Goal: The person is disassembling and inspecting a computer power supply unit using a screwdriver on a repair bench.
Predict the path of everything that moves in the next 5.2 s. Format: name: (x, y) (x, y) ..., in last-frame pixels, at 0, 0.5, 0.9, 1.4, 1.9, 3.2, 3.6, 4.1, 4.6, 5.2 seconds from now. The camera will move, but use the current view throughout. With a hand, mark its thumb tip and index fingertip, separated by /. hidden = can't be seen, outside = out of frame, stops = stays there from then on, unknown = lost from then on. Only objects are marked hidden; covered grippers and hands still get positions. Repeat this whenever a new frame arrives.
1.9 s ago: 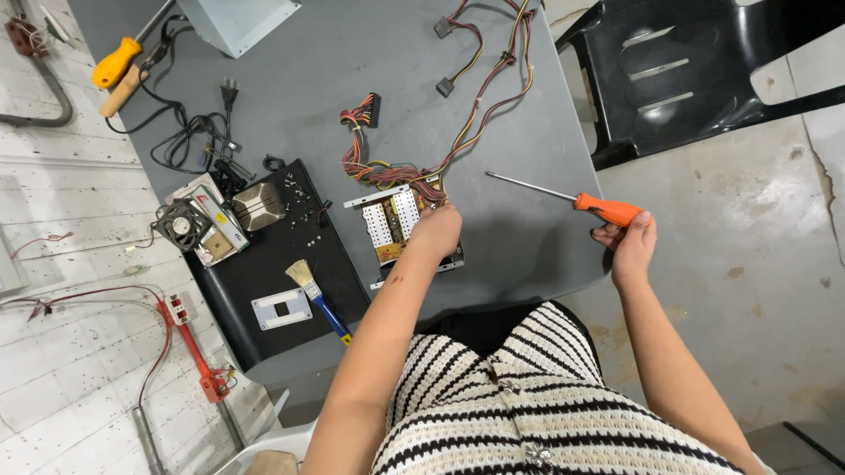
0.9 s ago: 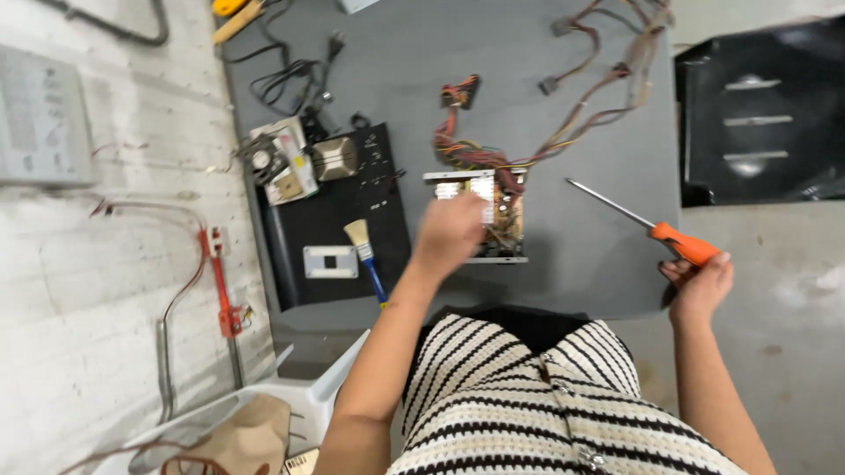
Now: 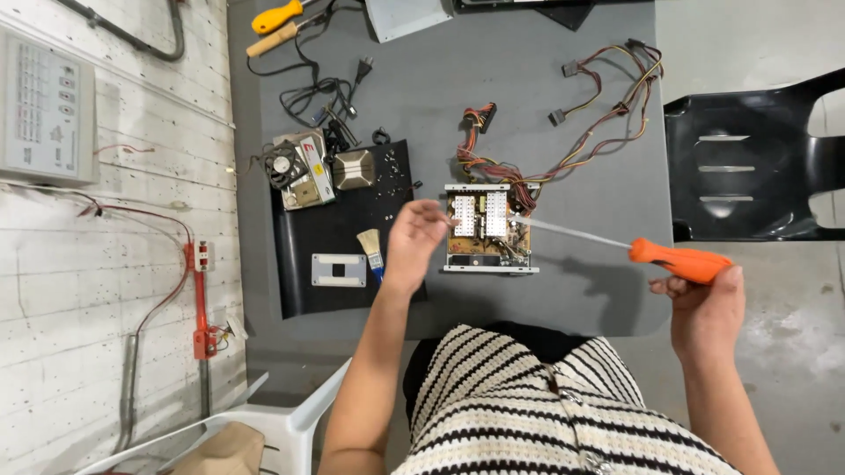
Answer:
orange-handled screwdriver: (642, 251) (648, 276) (658, 283) (671, 289) (676, 284) (627, 268) (622, 270) (625, 269) (618, 271) (607, 264)
small screw: hidden (477, 254) (485, 252) (491, 254) (511, 244) (555, 244) (552, 245) (554, 243) (553, 247) hidden
left hand: (443, 224)/(440, 208) (471, 252)/(464, 240) (480, 256)/(470, 246) (486, 256)/(477, 247) (503, 243)/(503, 234) (537, 277)/(536, 251) (534, 278)/(525, 254) (537, 247)/(529, 248) (522, 253)/(518, 246) (515, 252)/(516, 249)
right hand: (741, 269)/(682, 267) (772, 304)/(724, 283) (787, 319)/(750, 288) (810, 337)/(776, 292) (815, 326)/(778, 295) (675, 290)/(688, 271) (665, 296)/(682, 274) (667, 296)/(685, 275) (652, 296)/(674, 276) (639, 287)/(661, 267)

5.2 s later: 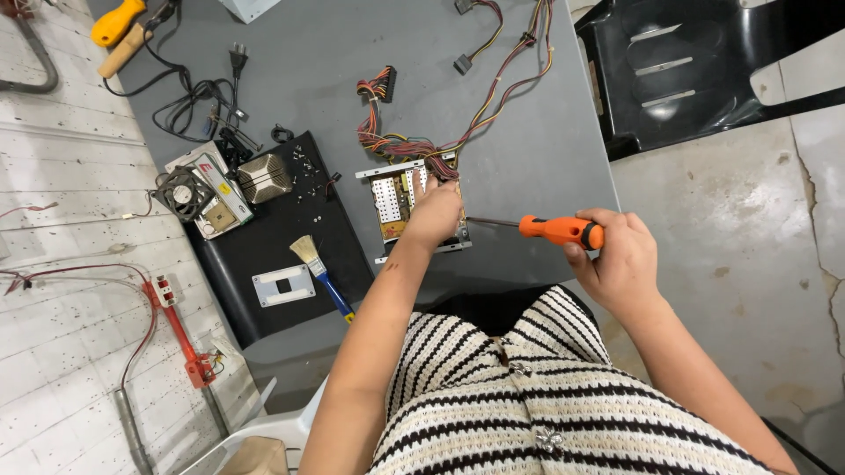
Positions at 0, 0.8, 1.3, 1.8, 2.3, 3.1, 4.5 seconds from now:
orange-handled screwdriver: (531, 226) (517, 227) (495, 229) (482, 227) (472, 238) (464, 230) (469, 217)
left hand: (455, 221)/(455, 216) (455, 224)/(453, 218) (457, 219)/(454, 215) (459, 215)/(453, 209) (457, 216)/(453, 210) (473, 244)/(454, 189) (458, 239)/(466, 200)
right hand: (565, 244)/(584, 216) (544, 245)/(560, 215) (503, 240)/(533, 233) (488, 240)/(507, 216) (466, 252)/(483, 238) (497, 260)/(455, 243) (499, 259)/(470, 233)

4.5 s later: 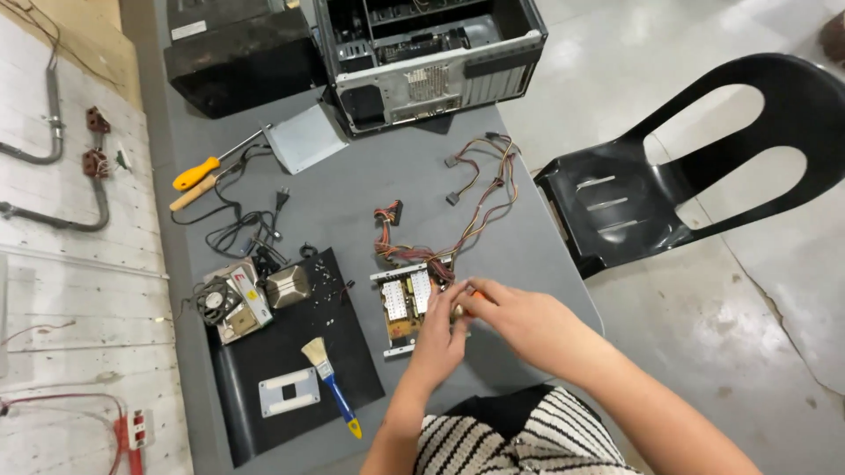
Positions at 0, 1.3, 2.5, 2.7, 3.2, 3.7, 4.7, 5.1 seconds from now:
orange-handled screwdriver: (471, 293) (474, 302) (470, 314) (458, 310) (531, 312) (567, 324) (381, 309) (371, 306)
open power supply unit with cables: (416, 307) (416, 311) (398, 321) (398, 321) (398, 321) (398, 321) (417, 311) (421, 309)
left hand: (463, 318)/(468, 284) (424, 321)/(425, 308) (337, 330)/(333, 322) (338, 326)/(337, 325) (380, 367)/(381, 364) (392, 376)/(395, 378) (378, 355)/(389, 337) (387, 360)/(391, 340)
right hand: (499, 328)/(473, 305) (461, 312)/(484, 295) (466, 299)/(480, 292) (446, 309)/(463, 296) (597, 273)/(589, 277) (649, 297)/(646, 296) (365, 306)/(376, 297) (356, 304)/(366, 297)

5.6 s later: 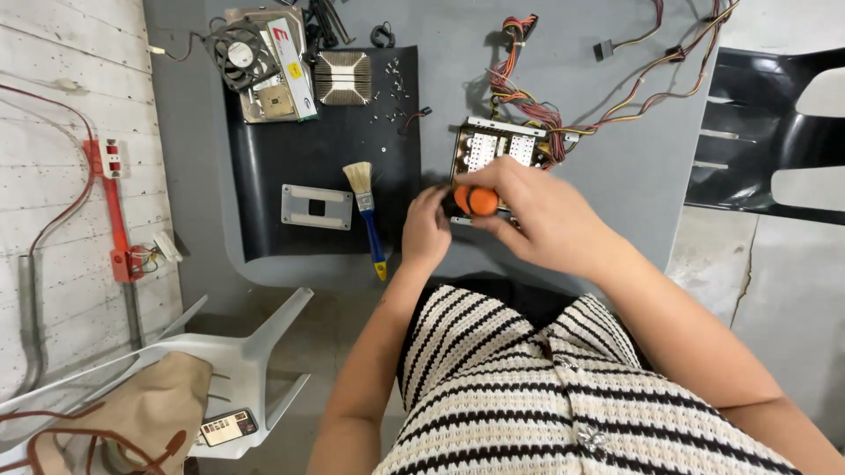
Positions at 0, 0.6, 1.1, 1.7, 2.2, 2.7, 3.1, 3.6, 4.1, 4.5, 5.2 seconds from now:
orange-handled screwdriver: (473, 199) (481, 202) (477, 197) (472, 192) (475, 201) (479, 208) (474, 207) (485, 208) (476, 217) (468, 234) (496, 212)
left hand: (441, 213)/(449, 188) (475, 218)/(467, 154) (466, 214)/(474, 175) (491, 224)/(493, 184) (489, 227)/(480, 213) (464, 206)/(489, 186) (462, 215)/(475, 181) (491, 229)/(486, 201) (496, 228)/(480, 197) (483, 225)/(468, 178) (383, 151)/(379, 153)
right hand: (471, 218)/(470, 179) (508, 222)/(490, 217) (503, 218)/(489, 206) (469, 197)/(501, 195) (467, 197)/(499, 197) (474, 209)/(510, 206) (468, 216)/(507, 203) (487, 205)/(539, 208) (478, 231)/(502, 210) (470, 245)/(479, 227) (515, 225)/(529, 177)

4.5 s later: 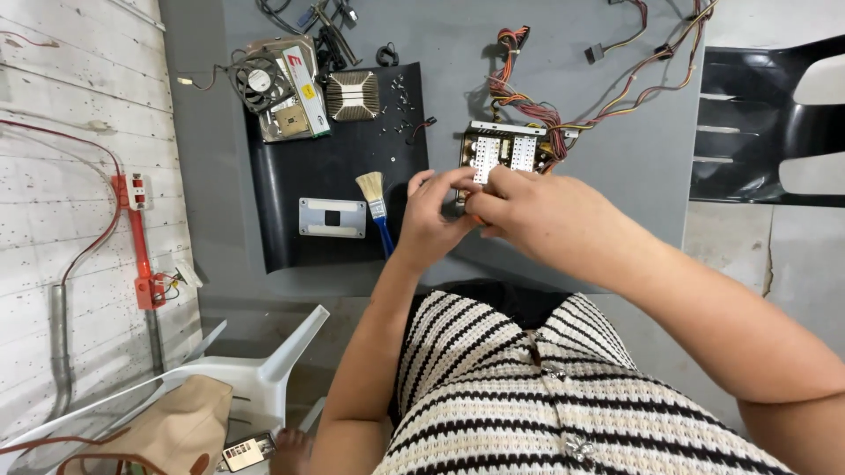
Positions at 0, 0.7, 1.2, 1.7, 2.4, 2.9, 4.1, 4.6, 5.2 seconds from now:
orange-handled screwdriver: (481, 219) (505, 192) (623, 197) (657, 213) (678, 220) (708, 234) (708, 215) (697, 186) (732, 201)
open power supply unit with cables: (503, 173) (503, 173) (503, 173) (503, 173) (503, 173) (503, 173) (515, 185) (513, 185) (520, 184)
small screw: hidden hidden (438, 191) (465, 206) (481, 218) (529, 223) (604, 179) hidden hidden
left hand: (493, 215)/(476, 172) (393, 160)/(390, 162) (432, 194)/(432, 197) (461, 205)/(462, 207) (478, 222)/(477, 218) (525, 224)/(520, 196) (571, 176)/(579, 134) (566, 176)/(571, 140) (585, 176)/(592, 174)
right hand: (482, 230)/(490, 211) (524, 202)/(534, 158) (764, 209)/(720, 176) (806, 232)/(759, 200) (839, 236)/(772, 199) (839, 262)/(794, 222) (778, 227)/(772, 221) (723, 200)/(743, 187) (776, 210)/(791, 205)

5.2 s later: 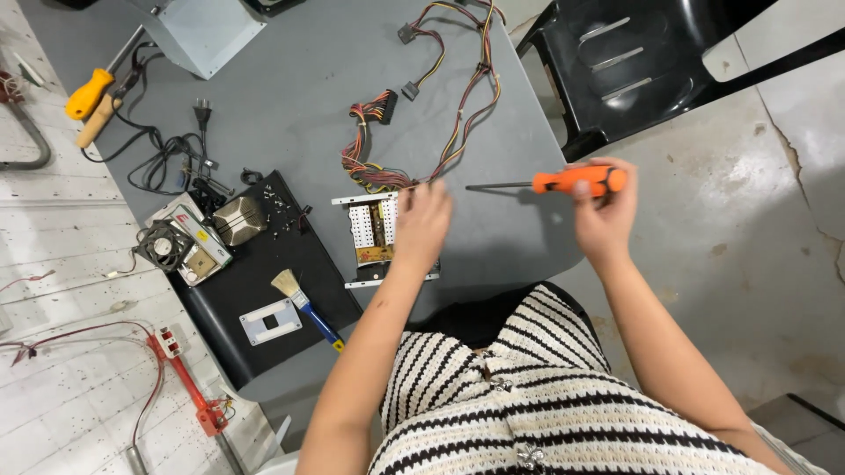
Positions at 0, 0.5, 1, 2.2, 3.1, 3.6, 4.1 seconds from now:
orange-handled screwdriver: (544, 183) (631, 205) (656, 191) (631, 192) (567, 209) (547, 202) (521, 199)
small screw: hidden hidden (474, 197) (465, 218) hidden hidden hidden
left hand: (441, 204)/(447, 199) (452, 193)/(449, 188) (465, 199)/(461, 193) (467, 221)/(465, 220) (484, 236)/(474, 218) (480, 231)/(466, 211) (485, 241)/(459, 203)
right hand: (579, 178)/(598, 163) (710, 198)/(689, 199) (787, 187)/(740, 168) (699, 195)/(704, 157) (591, 206)/(612, 179) (568, 198)/(588, 172) (540, 197)/(561, 173)

